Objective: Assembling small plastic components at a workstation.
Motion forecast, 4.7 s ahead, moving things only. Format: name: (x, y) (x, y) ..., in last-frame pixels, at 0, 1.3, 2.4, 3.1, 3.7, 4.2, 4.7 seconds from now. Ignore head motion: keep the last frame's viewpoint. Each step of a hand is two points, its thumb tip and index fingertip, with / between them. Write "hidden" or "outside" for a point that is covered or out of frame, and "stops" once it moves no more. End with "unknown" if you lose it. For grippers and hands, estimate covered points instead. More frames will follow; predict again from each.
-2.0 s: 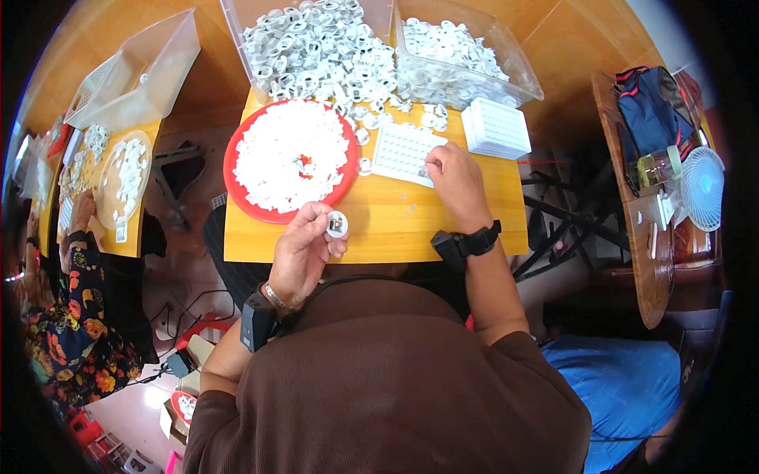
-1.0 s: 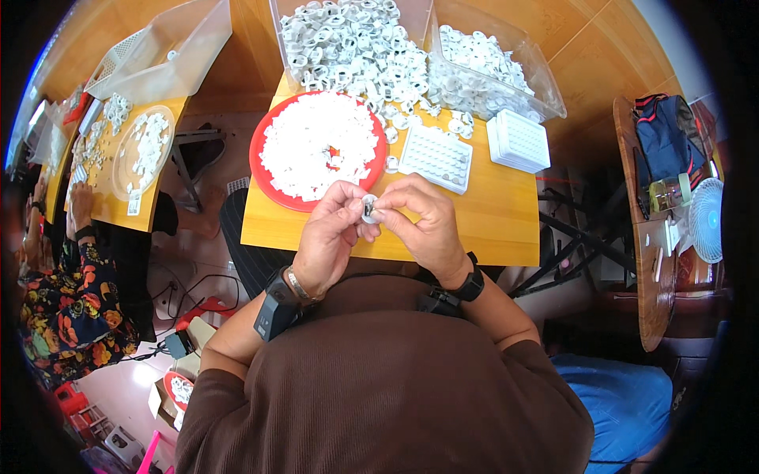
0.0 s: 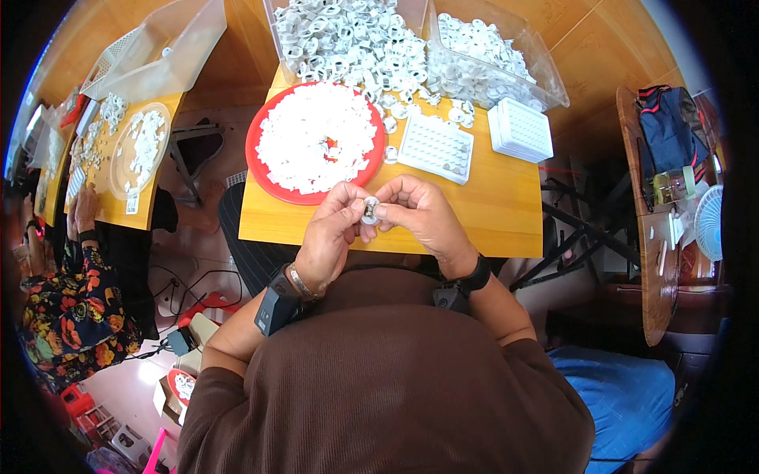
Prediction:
round white plastic housing: (370, 211) (329, 204) (343, 200) (345, 205) (351, 212) (361, 201) (366, 202)
small white plastic cover: hidden (356, 150) (355, 186) (346, 206) (351, 214) (361, 199) (367, 202)
left hand: (359, 200)/(368, 201) (312, 194)/(322, 195) (322, 192)/(337, 189) (328, 195)/(341, 191) (336, 200)/(349, 200) (349, 204)/(363, 189) (359, 211)/(370, 192)
right hand: (377, 207)/(377, 203) (357, 149)/(358, 147) (365, 185)/(361, 187) (362, 204)/(362, 201) (367, 209)/(373, 210) (372, 201)/(373, 189) (374, 199)/(379, 192)

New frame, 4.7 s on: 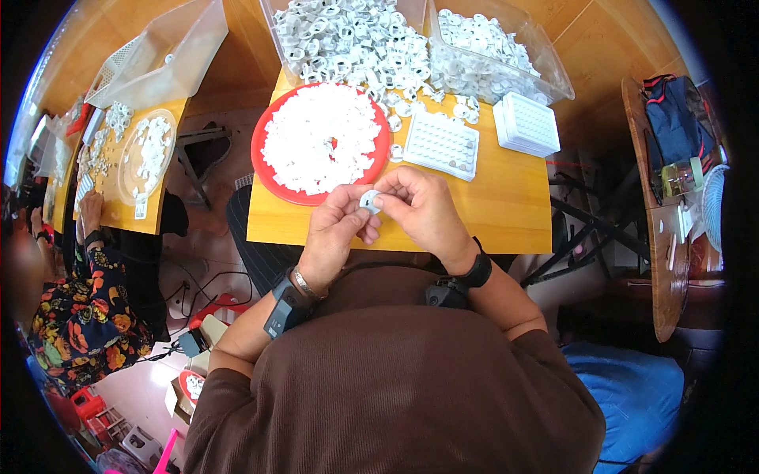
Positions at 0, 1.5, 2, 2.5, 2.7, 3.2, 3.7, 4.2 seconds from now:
round white plastic housing: (371, 201) (368, 205) (356, 214) (446, 88) hidden hidden hidden hidden
round white plastic housing: hidden hidden hidden hidden (459, 109) (457, 107) (431, 134) (378, 192)
small white plastic cover: (372, 201) (368, 204) (356, 212) hidden hidden hidden hidden hidden
left hand: (365, 211)/(375, 192) (359, 217)/(372, 193) (347, 216)/(360, 208) (348, 212)/(358, 187) (352, 216)/(365, 197) (355, 219)/(369, 206) (361, 205)/(375, 186) (378, 188)/(384, 184)
right hand: (379, 199)/(383, 192) (378, 207)/(379, 195) (366, 215)/(367, 207) (458, 94)/(457, 89) (513, 32)/(510, 26) (459, 106)/(462, 103) (444, 124)/(439, 124) (390, 187)/(391, 186)

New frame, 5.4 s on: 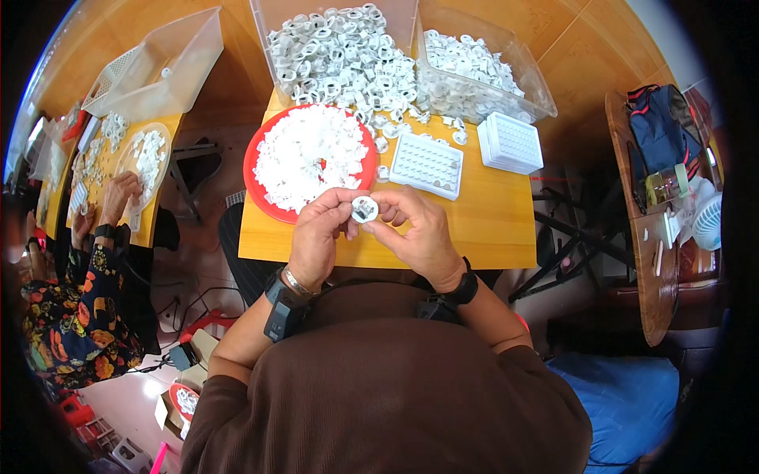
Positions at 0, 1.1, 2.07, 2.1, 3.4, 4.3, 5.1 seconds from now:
round white plastic housing: (364, 210) (356, 216) (363, 221) (363, 221) (361, 223) (361, 221) (372, 227)
silver button cell battery: hidden (452, 164) (366, 217) (366, 219) hidden hidden hidden
silver button cell battery: (436, 184) (436, 184) (436, 184) (436, 184) (436, 184) (442, 184) (373, 228)
left hand: (348, 204)/(363, 197) (340, 212)/(350, 209) (349, 217)/(358, 215) (349, 217)/(358, 215) (347, 216)/(357, 216) (342, 214)/(354, 212) (360, 223)/(366, 218)
right hand: (371, 222)/(371, 197) (453, 160)/(455, 158) (378, 218)/(381, 216) (378, 219)/(381, 217) (443, 184)/(445, 181) (445, 186)/(451, 187) (384, 228)/(389, 226)

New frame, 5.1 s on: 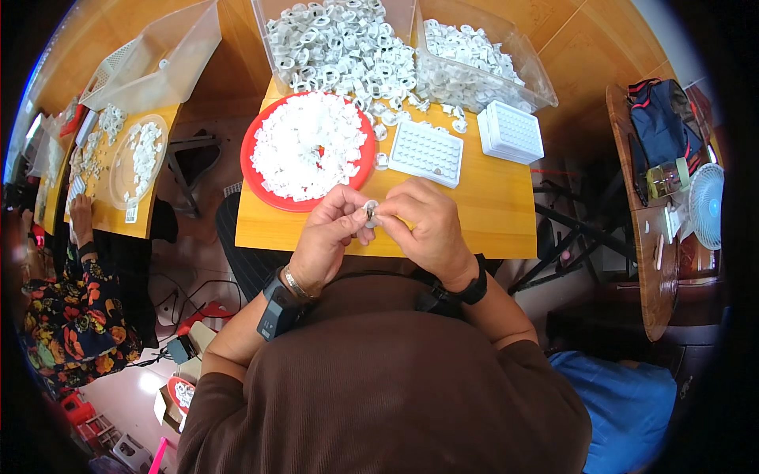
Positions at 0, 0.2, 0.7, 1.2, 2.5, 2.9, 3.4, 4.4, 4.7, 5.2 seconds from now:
round white plastic housing: (371, 213) (372, 217) (377, 219) (373, 220) (332, 222) (349, 202) (352, 217) (352, 211) (357, 220) (362, 222)
small white plastic cover: hidden hidden hidden hidden (350, 152) (350, 180) (357, 200) (369, 204) (363, 221) (363, 223)
left hand: (359, 209)/(365, 204) (364, 214)/(370, 209) (367, 214)/(376, 211) (367, 215)/(373, 215) (316, 211)/(327, 211) (330, 195)/(347, 194) (334, 205)/(352, 207) (340, 199)/(350, 201) (345, 202)/(356, 205) (348, 203)/(356, 210)
right hand: (384, 215)/(388, 212) (381, 217)/(389, 216) (380, 216)/(388, 211) (375, 217)/(379, 209) (350, 147)/(352, 149) (359, 184)/(355, 183) (363, 209)/(356, 197) (373, 199)/(367, 196) (371, 213)/(362, 208) (369, 212)/(365, 207)

